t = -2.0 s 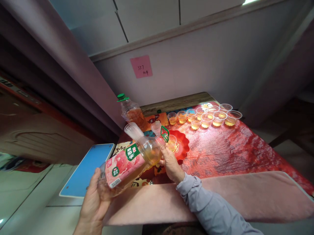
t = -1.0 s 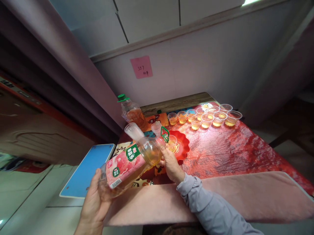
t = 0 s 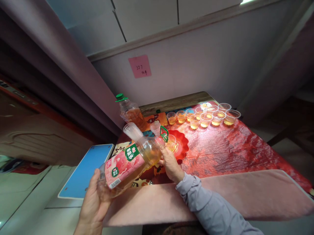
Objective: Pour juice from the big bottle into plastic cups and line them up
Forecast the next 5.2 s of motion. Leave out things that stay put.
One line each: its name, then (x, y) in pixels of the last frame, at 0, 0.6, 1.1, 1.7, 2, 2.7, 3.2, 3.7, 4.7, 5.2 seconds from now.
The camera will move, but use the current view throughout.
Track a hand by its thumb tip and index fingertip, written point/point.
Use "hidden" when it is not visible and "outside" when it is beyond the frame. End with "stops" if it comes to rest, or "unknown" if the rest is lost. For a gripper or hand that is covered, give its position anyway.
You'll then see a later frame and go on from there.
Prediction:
clear plastic cup: (171, 143) (171, 143) (171, 143) (171, 143) (171, 143) (171, 143) (171, 143) (171, 143) (167, 145) (178, 119)
left hand: (103, 171)/(112, 161) (103, 172)/(113, 162) (103, 171)/(113, 162) (103, 171)/(113, 162) (104, 171)/(113, 162) (108, 172)/(114, 163) (120, 173)/(126, 163) (131, 184)/(116, 169) (131, 181)/(118, 168) unknown
right hand: (160, 144)/(153, 146) (160, 144)/(154, 145) (160, 145)/(154, 145) (160, 144)/(154, 145) (160, 144)/(153, 145) (159, 146)/(156, 145) (143, 158)/(147, 153) (126, 165)/(132, 151) (167, 147)/(167, 136) (173, 122)/(178, 111)

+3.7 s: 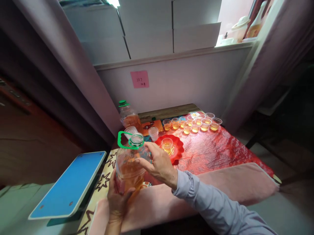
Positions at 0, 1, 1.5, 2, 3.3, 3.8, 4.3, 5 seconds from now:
clear plastic cup: (167, 146) (166, 147) (175, 124) (177, 127) (179, 130) stops
clear plastic cup: hidden hidden hidden hidden hidden hidden (153, 134) (152, 124)
red scalloped bowl: (170, 149) (170, 149) (170, 149) (170, 149) (166, 152) stops
right hand: (136, 158)/(139, 147) (165, 149)/(165, 139) (171, 126)/(175, 117) (174, 129)/(179, 122) (179, 148)/(178, 144) (176, 146)/(178, 141) (155, 136)/(154, 135) (154, 126)/(155, 127)

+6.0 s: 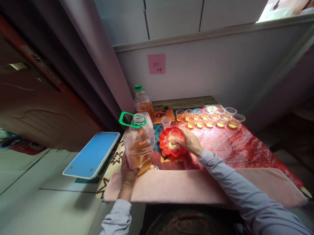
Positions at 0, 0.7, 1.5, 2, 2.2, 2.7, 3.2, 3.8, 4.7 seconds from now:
large juice bottle with pink label and green handle: (139, 146) (143, 146) (151, 150) (142, 150) (135, 156) (133, 156) (138, 152) (137, 152) (139, 150)
left hand: (140, 163)/(127, 150) (143, 165)/(128, 150) (134, 152)/(138, 148) (123, 153)/(127, 148) (106, 163)/(119, 156) (106, 168)/(110, 157) (111, 161)/(114, 154) (111, 158)/(113, 153) (114, 154)/(117, 149)
right hand: (176, 140)/(177, 129) (168, 139)/(174, 124) (163, 142)/(164, 134) (160, 138)/(158, 132) (159, 139)/(156, 134) (159, 139)/(153, 136) (164, 137)/(157, 137) (163, 139)/(156, 137) (166, 137)/(158, 138)

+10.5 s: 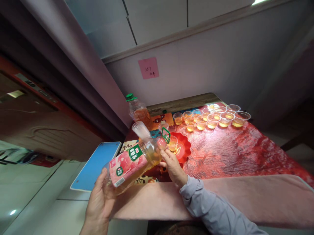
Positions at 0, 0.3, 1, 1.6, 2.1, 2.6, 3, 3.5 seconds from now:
large juice bottle with pink label and green handle: (135, 163) (135, 163) (135, 164) (135, 164) (139, 162) (137, 161) (131, 160) (129, 160)
left hand: (110, 169)/(113, 162) (110, 170)/(114, 163) (110, 170)/(115, 163) (111, 169)/(115, 162) (119, 168)/(127, 160) (123, 166)/(125, 161) (136, 176)/(123, 167) (135, 177)/(124, 167)
right hand: (160, 150)/(155, 148) (160, 149)/(155, 149) (160, 150)/(155, 149) (160, 149)/(156, 149) (155, 153)/(157, 143) (139, 162)/(146, 142) (141, 163)/(144, 142) (169, 148)/(172, 135)

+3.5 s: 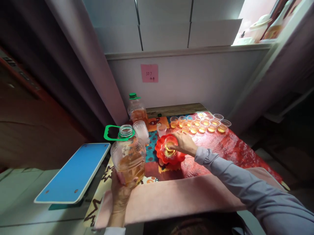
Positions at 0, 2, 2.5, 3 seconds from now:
clear plastic cup: (170, 144) (175, 127) hidden hidden
right hand: (168, 147)/(171, 136) (173, 127)/(175, 120) (163, 132)/(161, 132) (163, 127)/(163, 128)

